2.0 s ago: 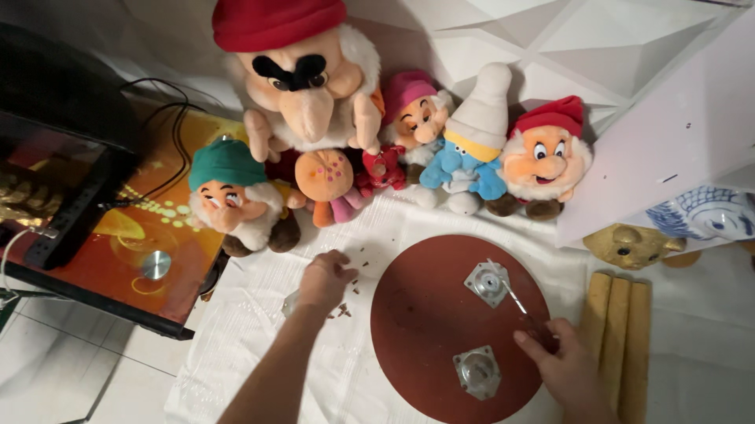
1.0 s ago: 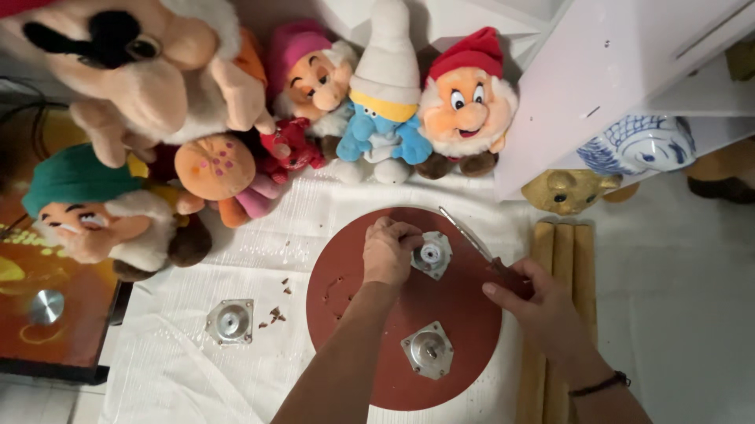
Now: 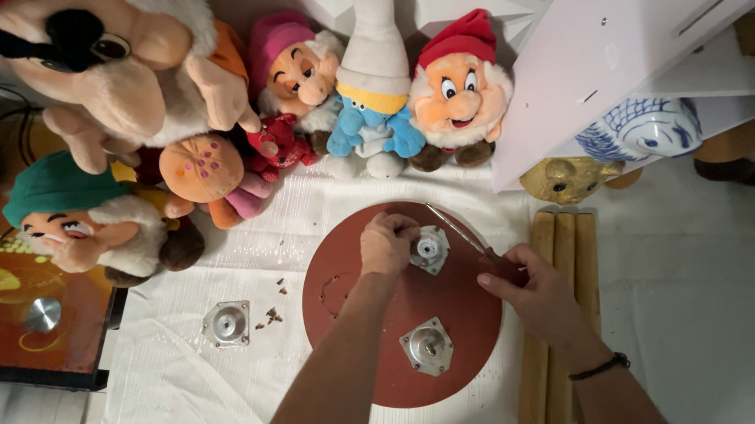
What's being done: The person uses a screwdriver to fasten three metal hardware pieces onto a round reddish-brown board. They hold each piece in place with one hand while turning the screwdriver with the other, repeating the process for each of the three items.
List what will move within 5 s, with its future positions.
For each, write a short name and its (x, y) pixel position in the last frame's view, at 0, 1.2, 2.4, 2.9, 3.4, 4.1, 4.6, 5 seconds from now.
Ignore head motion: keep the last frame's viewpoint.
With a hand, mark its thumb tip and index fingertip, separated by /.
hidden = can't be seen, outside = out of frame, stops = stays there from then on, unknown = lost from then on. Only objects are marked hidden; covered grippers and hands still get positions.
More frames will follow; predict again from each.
red-handled screwdriver: (486, 253) (483, 256) (489, 258) (488, 258) (489, 259) (500, 262) (518, 268) (519, 270)
left hand: (416, 232)/(414, 227) (414, 229)/(412, 228) (407, 229)/(406, 226) (413, 228)/(411, 226) (411, 230)/(407, 230) (431, 239)/(430, 235) (446, 247)/(450, 246) (447, 248)/(450, 248)
right hand: (485, 280)/(498, 274) (482, 282)/(492, 276) (489, 285)/(499, 280) (487, 285)/(498, 279) (489, 286)/(499, 282) (499, 289)/(511, 282) (519, 293)/(524, 281) (521, 293)/(528, 287)

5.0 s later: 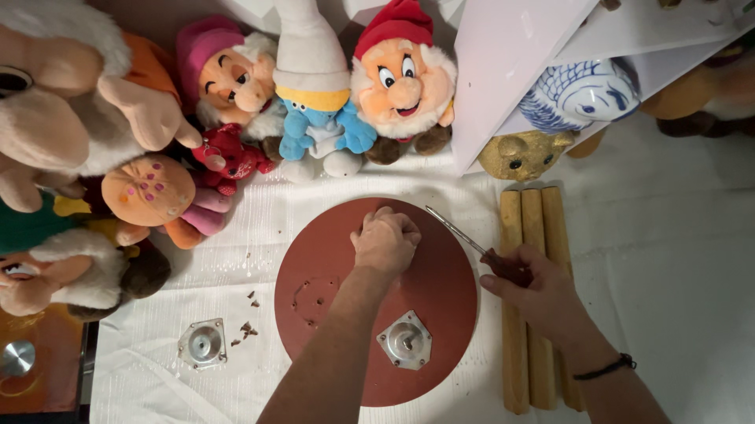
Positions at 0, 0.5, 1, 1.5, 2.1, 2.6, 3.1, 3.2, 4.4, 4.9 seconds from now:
red-handled screwdriver: (485, 254) (480, 251) (491, 250) (476, 254) (450, 251) (454, 247) stops
left hand: (413, 240)/(417, 240) (412, 241)/(417, 238) (414, 234)/(415, 231) (365, 319)/(360, 286) (369, 327)/(367, 293) stops
right hand: (487, 278)/(495, 270) (483, 279)/(496, 273) (494, 277)/(500, 265) (486, 277)/(481, 244) (465, 269)/(453, 243) (468, 264)/(457, 241) (470, 266)/(458, 245) (471, 264)/(457, 244) (470, 265)/(453, 241) (471, 263)/(460, 241)

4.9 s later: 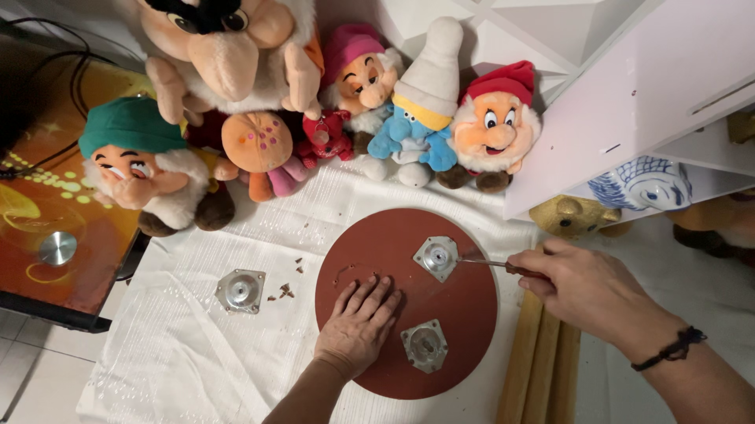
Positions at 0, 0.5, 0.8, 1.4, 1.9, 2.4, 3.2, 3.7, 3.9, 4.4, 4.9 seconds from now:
red-handled screwdriver: (507, 266) (515, 269) (514, 262) (510, 260) (499, 253) (485, 249) (490, 252) (495, 252) (495, 252) (488, 252) (492, 247)
left hand: (393, 322)/(398, 292) (452, 276)/(454, 245) (458, 266)/(461, 243) (461, 260)/(463, 253) (461, 266)/(462, 258) (460, 263)/(462, 254) (361, 304)/(368, 276) stops
right hand: (522, 285)/(514, 265) (526, 284)/(516, 265) (528, 281)/(516, 258) (527, 277)/(510, 256) (530, 264)/(506, 258) (491, 259)/(493, 241) (491, 268)/(501, 234) (527, 248)/(509, 233) (508, 263)/(517, 244) (506, 257)/(505, 247) (511, 258)/(501, 226)

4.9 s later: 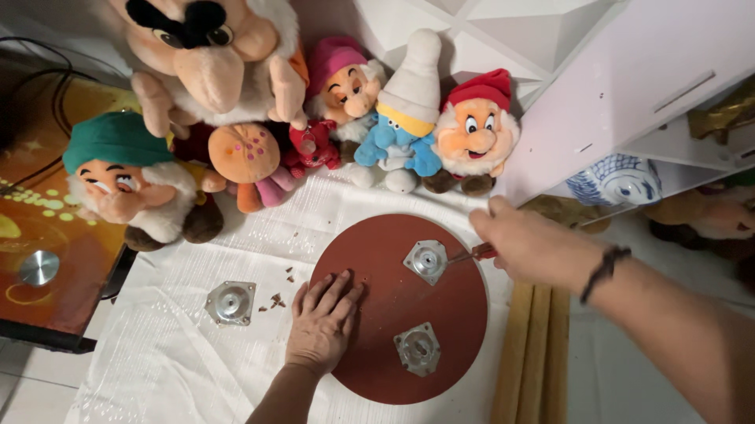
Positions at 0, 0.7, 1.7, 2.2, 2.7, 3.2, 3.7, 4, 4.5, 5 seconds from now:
red-handled screwdriver: (477, 252) (480, 251) (466, 254) (472, 259) (477, 263) (473, 251) (478, 253) (487, 254) (483, 260) (483, 266)
pentagonal metal mounting plate: (230, 303) (230, 303) (230, 303) (230, 303) (230, 303) (230, 303) (230, 303) (230, 303) (231, 307) (222, 317)
right hand: (495, 262)/(484, 231) (494, 260)/(505, 244) (494, 264)/(482, 252) (494, 262)/(483, 251) (474, 290)/(474, 248) (471, 254)/(488, 232) (481, 252)/(503, 238) (493, 245)/(507, 253) (488, 257)/(511, 250) (485, 266)/(507, 247)

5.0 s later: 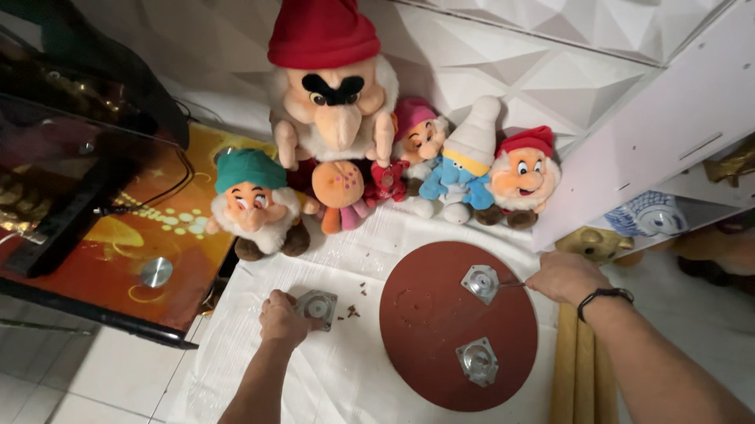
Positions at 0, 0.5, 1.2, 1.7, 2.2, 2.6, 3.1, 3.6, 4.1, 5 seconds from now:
red-handled screwdriver: (526, 283) (543, 276) (447, 283) (490, 254) (522, 304) (511, 288) (462, 271) (465, 270) (464, 269) (515, 276)
pentagonal metal mounting plate: (315, 310) (328, 290) (430, 272) (450, 237) (450, 237) (450, 237) (462, 236) (452, 248) (445, 258) (440, 282)
left hand: (324, 327)/(291, 302) (319, 295)/(316, 281) (399, 318)/(383, 291) (392, 364)/(368, 359) (385, 317)/(374, 294) (437, 309)/(425, 272) (443, 318)/(432, 280) (444, 322)/(433, 285) (445, 316)/(435, 282) (390, 315)/(383, 284)
right hand: (529, 281)/(545, 268) (547, 291)/(566, 287) (444, 303)/(459, 291) (488, 271)/(504, 266) (517, 328)/(527, 326) (499, 308)/(507, 304) (454, 292)/(458, 280) (457, 293)/(458, 279) (455, 292)/(459, 283) (506, 297)/(516, 291)

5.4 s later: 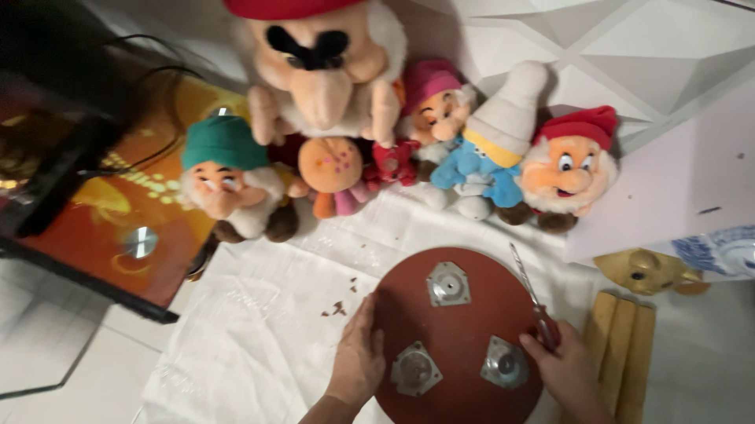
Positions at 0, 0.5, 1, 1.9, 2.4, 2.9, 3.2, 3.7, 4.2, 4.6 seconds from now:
red-handled screwdriver: (539, 310) (539, 328) (536, 340) (535, 320) (508, 309) (468, 279) (472, 277) (469, 275) stops
left hand: (378, 333)/(368, 296) (349, 276)/(340, 274) (384, 261)/(381, 258) (447, 267)/(454, 256) (432, 259)/(441, 243) (422, 294)/(415, 275) (423, 293)/(414, 274) (423, 292)/(414, 275) (434, 269)/(435, 249) (441, 264)/(445, 250)
right hand: (524, 337)/(539, 340) (526, 361)/(545, 341) (522, 369)/(540, 363) (524, 340)/(533, 325) (498, 337)/(511, 333) (457, 301)/(471, 287) (456, 298)/(467, 286) (455, 298)/(465, 288) (456, 299)/(467, 288) (458, 298)/(470, 281)

